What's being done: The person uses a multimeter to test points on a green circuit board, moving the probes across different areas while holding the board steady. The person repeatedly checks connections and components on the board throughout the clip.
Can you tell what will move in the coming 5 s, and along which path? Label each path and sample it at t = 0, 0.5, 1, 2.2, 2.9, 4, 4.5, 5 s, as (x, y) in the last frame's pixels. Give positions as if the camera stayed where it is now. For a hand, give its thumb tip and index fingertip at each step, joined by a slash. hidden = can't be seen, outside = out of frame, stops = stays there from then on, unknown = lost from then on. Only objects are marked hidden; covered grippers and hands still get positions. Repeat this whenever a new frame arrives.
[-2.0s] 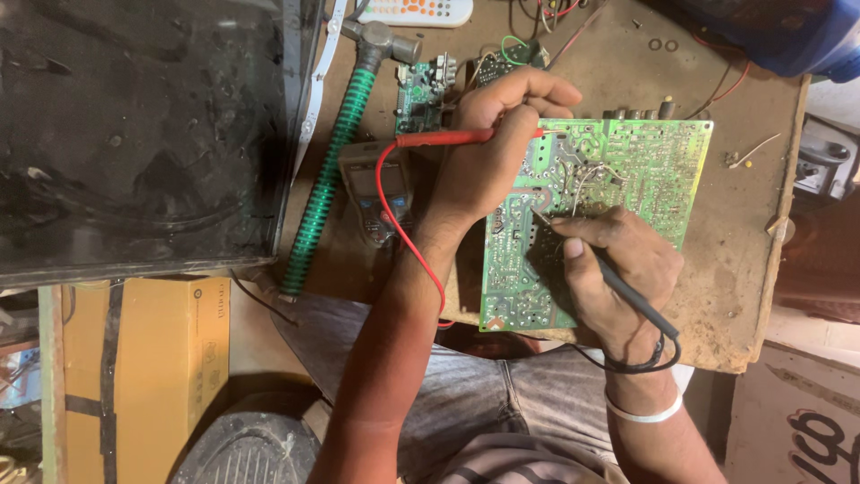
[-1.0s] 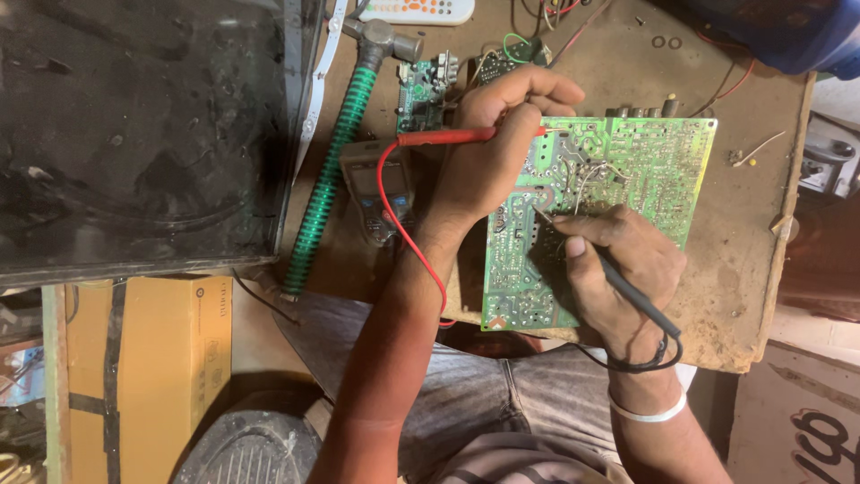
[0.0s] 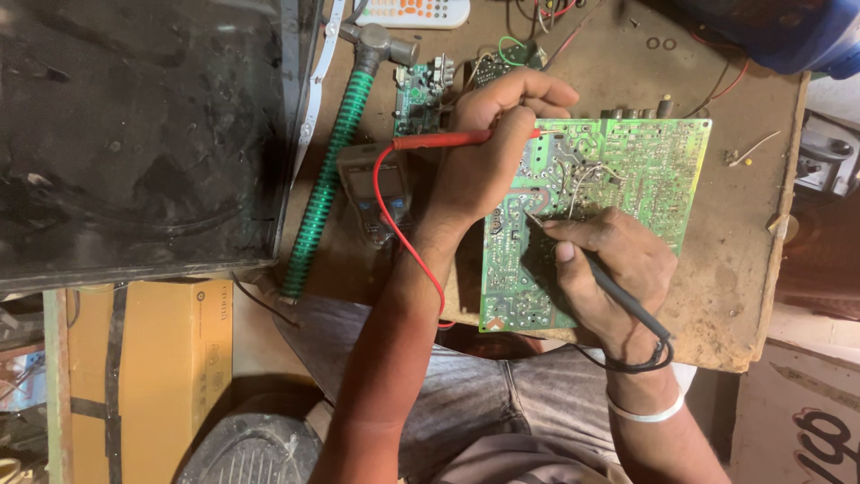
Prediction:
black multimeter probe: (607, 284) (609, 281) (608, 280) (621, 300) (640, 302) (607, 287) (608, 290) (610, 301)
red multimeter probe: (466, 138) (467, 136) (465, 138) (438, 151) (456, 133) (456, 140) stops
left hand: (526, 110)/(564, 102) (525, 110)/(563, 101) (523, 111)/(561, 102) (504, 117)/(534, 96) (508, 119)/(540, 102) (516, 113)/(554, 104) stops
right hand: (563, 235)/(560, 223) (561, 234)/(559, 223) (561, 234)/(559, 222) (573, 266)/(574, 246) (585, 270)/(594, 264) (559, 245)/(552, 233) (560, 251)/(552, 239) (558, 258)/(551, 250)

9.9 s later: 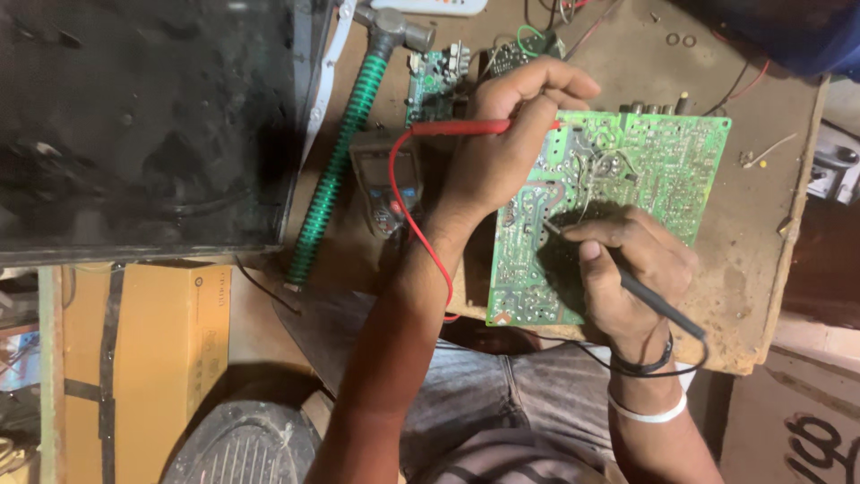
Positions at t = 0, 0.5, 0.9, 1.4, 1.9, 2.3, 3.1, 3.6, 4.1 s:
black multimeter probe: (632, 285) (627, 288) (627, 290) (627, 293) (649, 264) (687, 344) (593, 359) (617, 373) (635, 358)
right hand: (584, 243)/(575, 234) (580, 246)/(569, 239) (578, 245)/(569, 240) (576, 250)/(568, 243) (629, 231)/(618, 205) (651, 301)/(661, 290) (544, 317)/(551, 309) (575, 325)/(581, 320) (596, 312)/(603, 303)

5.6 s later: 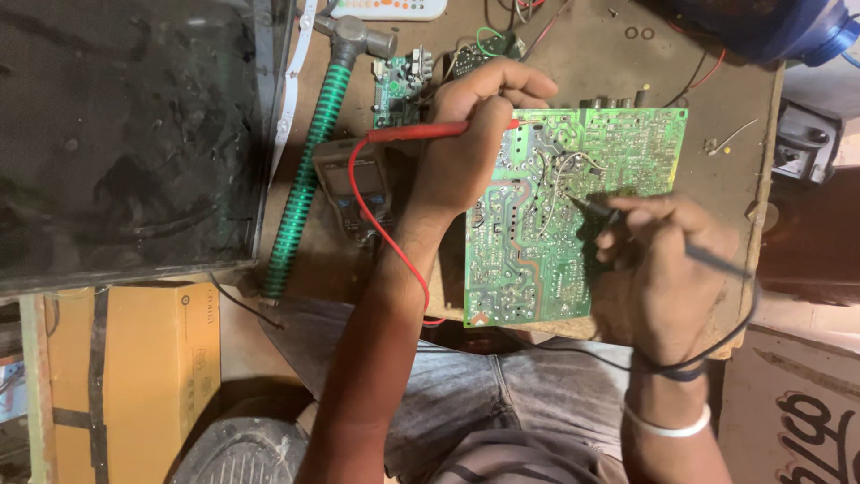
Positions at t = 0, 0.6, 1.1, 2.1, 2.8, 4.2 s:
black multimeter probe: (664, 241) (668, 202) (670, 208) (608, 295) stops
right hand: (647, 210)/(619, 215) (655, 188)/(625, 188) (654, 191)/(626, 190) (585, 249)/(591, 240) stops

